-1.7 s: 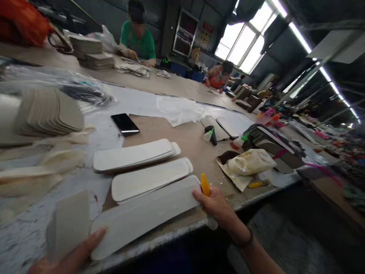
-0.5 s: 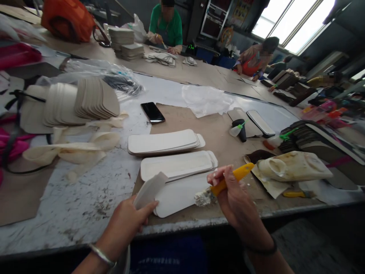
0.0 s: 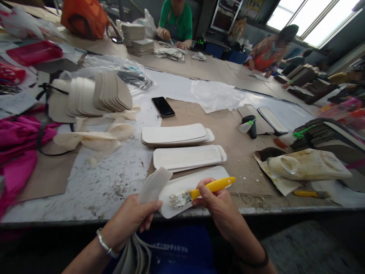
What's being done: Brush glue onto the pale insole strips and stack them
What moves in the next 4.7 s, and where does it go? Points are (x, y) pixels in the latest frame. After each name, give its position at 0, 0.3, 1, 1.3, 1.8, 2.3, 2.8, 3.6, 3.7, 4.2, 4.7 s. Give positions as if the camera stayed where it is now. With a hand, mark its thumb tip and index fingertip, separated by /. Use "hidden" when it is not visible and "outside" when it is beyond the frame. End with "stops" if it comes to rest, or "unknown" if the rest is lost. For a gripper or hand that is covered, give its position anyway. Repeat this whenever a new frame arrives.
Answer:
yellow-handled glue brush: (202, 191) (202, 189) (235, 190) (240, 189) (193, 200) (219, 188) (247, 178) (196, 195) (203, 196) (194, 189) (172, 186)
bundle of thin pale strips: (149, 194) (148, 194) (151, 192) (151, 191) (148, 192) (150, 191) (149, 191) (155, 202) (156, 203) (167, 256) (166, 247)
thin translucent pale strip: hidden hidden hidden hidden hidden hidden hidden (179, 181) (184, 185) (202, 206) (188, 198)
left hand: (166, 200)/(153, 217) (165, 199)/(154, 214) (165, 200)/(156, 215) (164, 200)/(156, 213) (164, 199)/(157, 210) (163, 201)/(157, 212) (163, 199)/(156, 211) (178, 201)/(179, 208) (178, 203)/(179, 208) (146, 241)/(156, 250) (154, 222)/(160, 228)
right hand: (200, 184)/(199, 189) (195, 184)/(198, 187) (226, 185)/(223, 184) (228, 185)/(224, 182) (191, 197)/(191, 199) (210, 184)/(210, 186) (240, 175)/(239, 176) (173, 191)/(176, 200) (182, 185)/(182, 194) (192, 198)/(200, 206) (172, 195)/(180, 194)

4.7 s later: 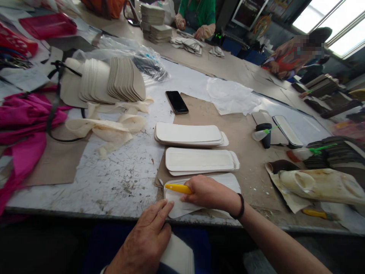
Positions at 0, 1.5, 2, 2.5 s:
yellow-handled glue brush: (182, 190) (229, 181) (233, 180) (253, 188)
bundle of thin pale strips: (176, 255) hidden hidden (179, 242)
thin translucent pale strip: (200, 205) (192, 198) (193, 197) (201, 194)
right hand: (183, 200)/(189, 198) (230, 184)/(231, 185) (237, 184)/(238, 184) (244, 185)/(243, 189)

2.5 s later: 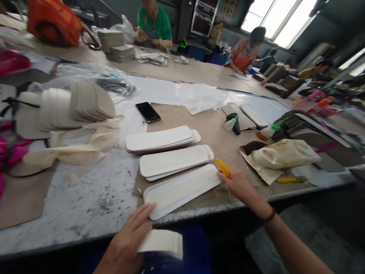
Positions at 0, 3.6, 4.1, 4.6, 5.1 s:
yellow-handled glue brush: (226, 172) (283, 153) (278, 149) (297, 152) (194, 192)
bundle of thin pale strips: (161, 243) hidden hidden (137, 192) (134, 198)
white rounded insole board: (182, 191) (163, 159) stops
thin translucent pale strip: (182, 192) (163, 160) stops
right hand: (218, 172)/(219, 176) (295, 141)/(273, 148) (272, 147)/(273, 153) (287, 153)/(294, 168) (194, 184)/(191, 190)

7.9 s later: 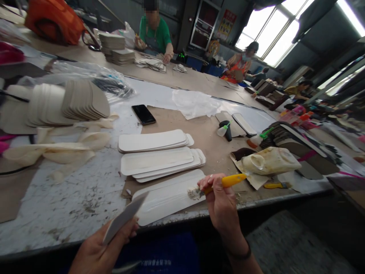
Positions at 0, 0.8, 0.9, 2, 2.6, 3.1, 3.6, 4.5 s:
yellow-handled glue brush: (218, 185) (199, 201) (225, 183) (181, 192) (206, 180) (206, 182) (222, 181) (218, 191)
bundle of thin pale strips: (123, 219) (145, 228) (152, 254) (146, 250) (147, 250) (148, 250) (149, 250) (95, 229)
white rounded insole board: (170, 197) (170, 197) (170, 197) (170, 197) (170, 197) (170, 197) (170, 197) (162, 207)
thin translucent pale strip: hidden (173, 207) (202, 232) (174, 204) (173, 201) (174, 200) (178, 198) (158, 207)
left hand: (136, 220)/(137, 226) (160, 230)/(161, 243) (154, 261)/(155, 269) (133, 233)/(140, 237) unknown
right hand: (219, 177)/(211, 186) (185, 193)/(189, 199) (201, 187)/(204, 190) (183, 196)/(185, 197) (206, 183)/(207, 184) (207, 185)/(207, 184) (212, 182)/(214, 185) (201, 189)/(207, 196)

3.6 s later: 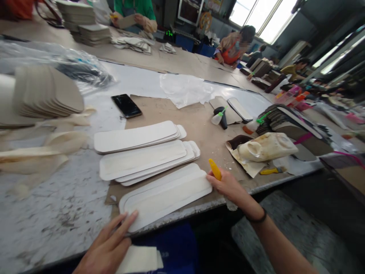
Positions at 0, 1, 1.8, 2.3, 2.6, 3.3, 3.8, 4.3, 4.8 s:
yellow-handled glue brush: (217, 174) (213, 189) (208, 188) (207, 178) (206, 178) (207, 184) (208, 181) (200, 139) (188, 167)
bundle of thin pale strips: (140, 259) (66, 253) (71, 227) (73, 214) (69, 228) (67, 221) (68, 226) (71, 174) (102, 204)
white rounded insole board: (168, 199) (153, 211) (143, 220) (146, 202) (151, 198) (142, 207) (153, 198) (148, 158) (147, 159)
thin translucent pale strip: (169, 199) (151, 213) (144, 221) (147, 202) (150, 199) (142, 208) (153, 198) (148, 158) (147, 159)
left hand: (125, 248)/(130, 256) (95, 232)/(108, 216) unknown
right hand: (208, 176)/(210, 179) (194, 188)/(202, 193) (194, 188)/(202, 193) (191, 180)/(202, 185) (188, 181)/(200, 186) (189, 187)/(203, 190) (190, 182)/(203, 187) (186, 141)/(194, 150) (193, 150)/(184, 167)

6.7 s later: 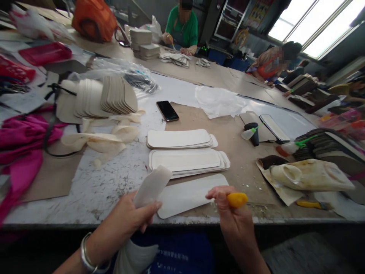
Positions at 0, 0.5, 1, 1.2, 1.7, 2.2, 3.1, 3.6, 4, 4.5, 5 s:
yellow-handled glue brush: (233, 200) (199, 200) (211, 197) (217, 195) (176, 192) (171, 193) (224, 179) (221, 179) (231, 179) (255, 192) (247, 200)
bundle of thin pale strips: (147, 194) (159, 204) (158, 202) (172, 221) (158, 251) (161, 238) hidden hidden hidden (123, 210) (125, 208)
white rounded insole board: (192, 195) (192, 195) (192, 195) (192, 195) (192, 195) (192, 195) (192, 195) (192, 195) (192, 195) (199, 195) (184, 202)
thin translucent pale strip: hidden (182, 185) (183, 197) (189, 229) (193, 209) (191, 204) (185, 200) (185, 196) (187, 198) (197, 195) (184, 203)
left hand: (164, 202)/(154, 210) (178, 204)/(178, 220) (179, 204)/(177, 208) (188, 228)/(184, 229) (144, 234)/(156, 232) (154, 221)/(160, 223) unknown
right hand: (217, 193)/(211, 198) (181, 194)/(181, 202) (198, 182)/(197, 186) (209, 180)/(209, 186) (175, 199)/(180, 201) (169, 198)/(174, 197) (221, 185)/(222, 186) (220, 185)/(222, 185) (228, 181)/(228, 185) (238, 187)/(241, 194) (231, 193)/(235, 199)

